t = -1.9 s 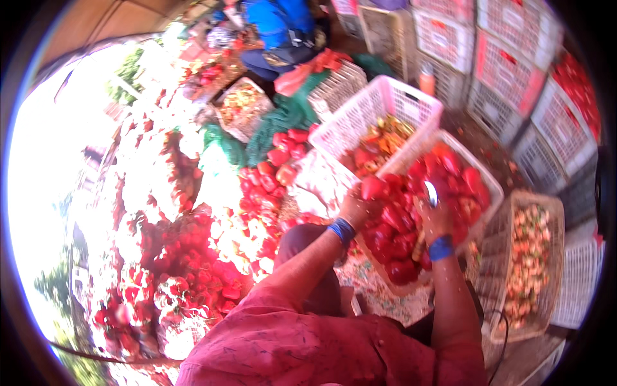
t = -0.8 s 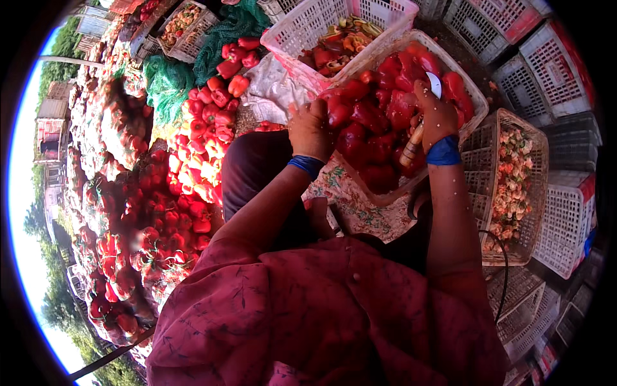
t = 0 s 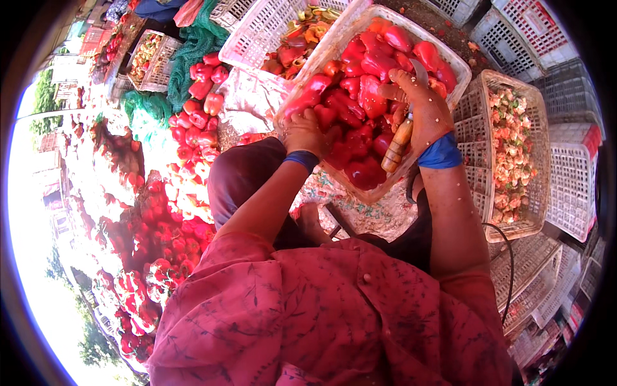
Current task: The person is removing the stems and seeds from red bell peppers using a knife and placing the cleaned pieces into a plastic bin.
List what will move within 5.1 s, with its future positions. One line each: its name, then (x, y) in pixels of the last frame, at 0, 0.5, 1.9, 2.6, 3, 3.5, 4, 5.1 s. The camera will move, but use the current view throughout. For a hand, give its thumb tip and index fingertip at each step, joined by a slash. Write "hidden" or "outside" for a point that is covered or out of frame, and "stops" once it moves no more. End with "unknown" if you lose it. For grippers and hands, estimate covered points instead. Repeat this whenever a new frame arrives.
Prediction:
curved knife with wooden handle: (412, 114) (413, 116) (450, 78) (367, 103) (369, 92) (351, 91) (368, 103) (326, 111)
large dark red bell pepper: hidden hidden hidden hidden hidden (280, 224) (290, 225) (222, 93)
left hand: (333, 130)/(308, 112) (328, 106)/(304, 87) (311, 77)/(285, 70) (227, 211)/(225, 215) (221, 205)/(223, 213) (288, 225)/(277, 221) (293, 222)/(284, 218) (222, 99)/(207, 86)
right hand: (406, 75)/(394, 73) (403, 77)/(399, 75) (455, 63)/(437, 58) (353, 89)/(357, 105) (357, 90)/(359, 86) (348, 99)/(338, 85) (357, 106)/(357, 94) (313, 110)/(311, 79)

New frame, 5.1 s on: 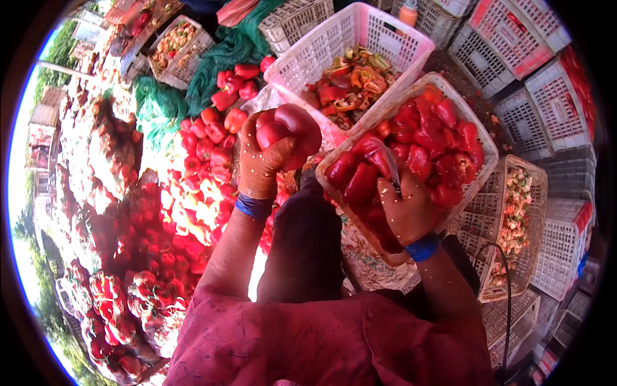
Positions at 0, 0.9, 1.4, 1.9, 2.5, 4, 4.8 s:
curved knife with wooden handle: (397, 189) (432, 173) (469, 170) (479, 188) (480, 196) (400, 188) (462, 178)
large dark red bell pepper: (288, 133) (412, 114) (435, 139) (435, 166) (407, 176) (377, 110) (424, 175)
dark red pepper half: hidden hidden hidden (484, 174) (474, 191) (381, 192) (376, 175)
white pepper core with green stem: hidden hidden hidden hidden (415, 208) (395, 130) (458, 167)
left hand: (292, 143)/(268, 117) (421, 103)/(409, 92) (447, 148)/(436, 120) (452, 170)/(462, 160) (433, 186)/(442, 162) (383, 76)/(389, 80) (443, 163)/(431, 150)
right hand: (384, 184)/(390, 152) (426, 170)/(436, 146) (450, 159)/(454, 138) (468, 183)/(456, 181) (464, 200)/(455, 186) (392, 194)/(392, 169) (455, 163)/(451, 165)

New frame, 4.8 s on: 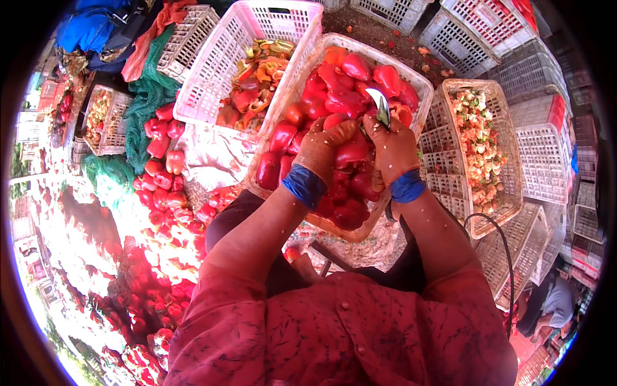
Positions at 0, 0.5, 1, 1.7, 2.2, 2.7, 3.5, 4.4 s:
curved knife with wooden handle: (384, 130) (414, 129) (442, 127) (426, 110) (423, 106) (423, 111) (404, 113) (375, 142)
white pepper core with green stem: (374, 121) (390, 112) (427, 106) hidden hidden hidden hidden hidden
red bell pepper: hidden hidden hidden hidden hidden hidden (224, 244) (330, 116)
left hand: (352, 125)/(340, 116) (318, 113)/(292, 85) (343, 73)/(328, 59) (219, 262)/(220, 267) (237, 249)/(225, 248) (226, 248)/(225, 256) (225, 237)/(218, 239) (348, 134)/(327, 105)
right hand: (367, 119)/(367, 121) (418, 94)/(401, 105) (452, 93)/(433, 111) (422, 90)/(417, 89) (414, 88)/(410, 92) (415, 89)/(408, 91) (389, 95)/(387, 94) (354, 141)/(354, 115)

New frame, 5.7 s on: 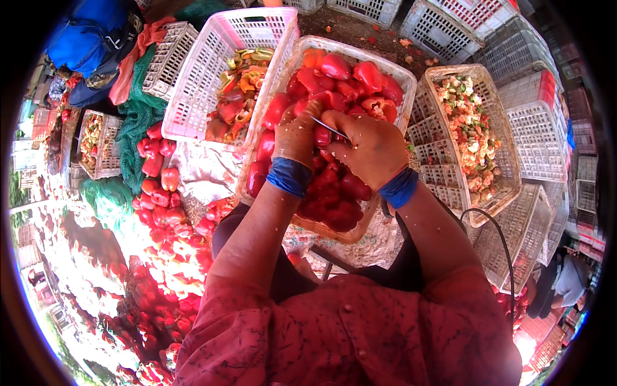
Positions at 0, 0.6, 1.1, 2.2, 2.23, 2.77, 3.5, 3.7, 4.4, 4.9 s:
curved knife with wooden handle: (349, 141) (453, 101) (367, 129) (389, 140) (389, 142) (437, 111) (389, 122) (369, 127) (370, 134) (392, 116)
red bell pepper: (320, 127) (326, 108) (342, 112) (352, 123) (351, 121) (433, 81) (368, 118) (350, 120) (350, 128) (369, 129)
pale seedy pepper core: hidden hidden hidden (380, 106) (381, 104) (447, 77) (356, 123) (351, 121) (332, 112) (317, 106)
left hand: (318, 101)/(312, 105) (315, 94)/(317, 89) (320, 104)/(346, 101) (354, 125)/(352, 103) (352, 125)/(352, 102) (348, 172)/(338, 145) (362, 137)/(341, 120) (354, 144)/(344, 125) (354, 144)/(342, 139) (318, 98)/(323, 115)
right hand: (332, 148)/(331, 129) (425, 89)/(436, 89) (341, 133)/(357, 93) (395, 107)/(373, 108) (397, 106)/(374, 106) (446, 86)/(436, 85) (366, 114)/(365, 112) (341, 122)/(354, 103) (344, 128)/(343, 112) (362, 121)/(365, 105)

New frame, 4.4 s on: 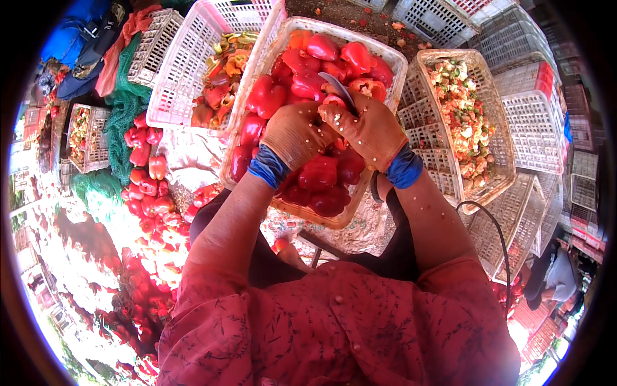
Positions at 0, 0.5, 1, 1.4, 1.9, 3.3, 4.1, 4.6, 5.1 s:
curved knife with wooden handle: (355, 114) (380, 96) (383, 123) (372, 126) (363, 129) (348, 140) (335, 126) (352, 130) (334, 131)
red bell pepper: (335, 108) (354, 109) hidden hidden hidden hidden hidden hidden hidden
pale seedy pepper core: (315, 92) (298, 85) (264, 76) hidden hidden hidden hidden hidden hidden
lobed bright red bell pepper: hidden hidden hidden hidden hidden (258, 243) (163, 170) (304, 116) (294, 111)
left hand: (339, 125)/(327, 120) (298, 77)/(305, 95) (280, 68)/(283, 76) (478, 82)/(472, 70) (156, 242)/(163, 243) (256, 252)/(259, 254) (154, 182)/(160, 150) (313, 121)/(314, 93) (277, 88)/(291, 86)
right hand: (327, 108)/(326, 92) (347, 101)/(351, 85) (381, 98)/(366, 106) (344, 114)/(333, 115) (352, 113)/(350, 112) (331, 125)/(335, 130) (310, 109)/(305, 102) (318, 140)/(313, 110) (304, 146)/(303, 124)

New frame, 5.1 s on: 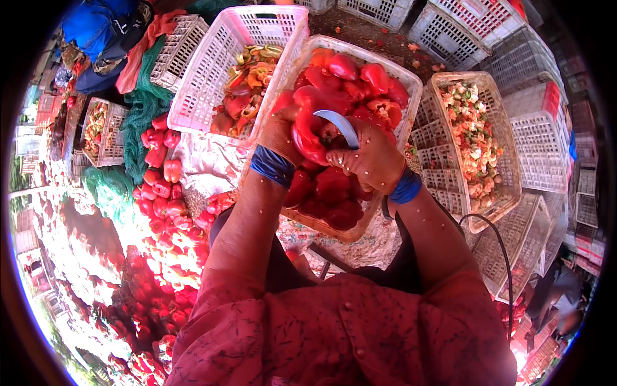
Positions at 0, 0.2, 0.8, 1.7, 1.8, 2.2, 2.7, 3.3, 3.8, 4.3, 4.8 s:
curved knife with wooden handle: (355, 148) (350, 153) (360, 145) (441, 131) (459, 127) (482, 137) (505, 161) (451, 113) (425, 115) (417, 113) (419, 114)
lobed bright red bell pepper: (318, 127) (316, 129) (327, 128) (340, 93) (342, 88) hidden hidden hidden hidden hidden hidden
orange-white pepper core: hidden hidden hidden (419, 110) (443, 106) (473, 111) hidden hidden hidden hidden hidden
red bell pepper: hidden hidden hidden hidden hidden hidden hidden hidden (259, 254) (252, 244) (217, 234)
left hand: (303, 104)/(316, 103) (303, 109)/(317, 107) (310, 104)/(323, 95) (341, 107)/(341, 92) (351, 102)/(351, 88) (398, 102)/(389, 96) (400, 116)/(389, 101) (186, 212)/(184, 207) (266, 262)/(256, 267) (260, 249)/(262, 251) (248, 238)/(235, 228)
right hand: (326, 160)/(326, 140) (322, 165)/(319, 140) (338, 145)/(338, 135) (448, 109)/(435, 104) (464, 109)/(452, 103) (491, 118)/(484, 115) (515, 155)/(510, 145) (460, 98)/(448, 96) (422, 96)/(416, 98) (411, 95)/(407, 92) (414, 93)/(406, 94)

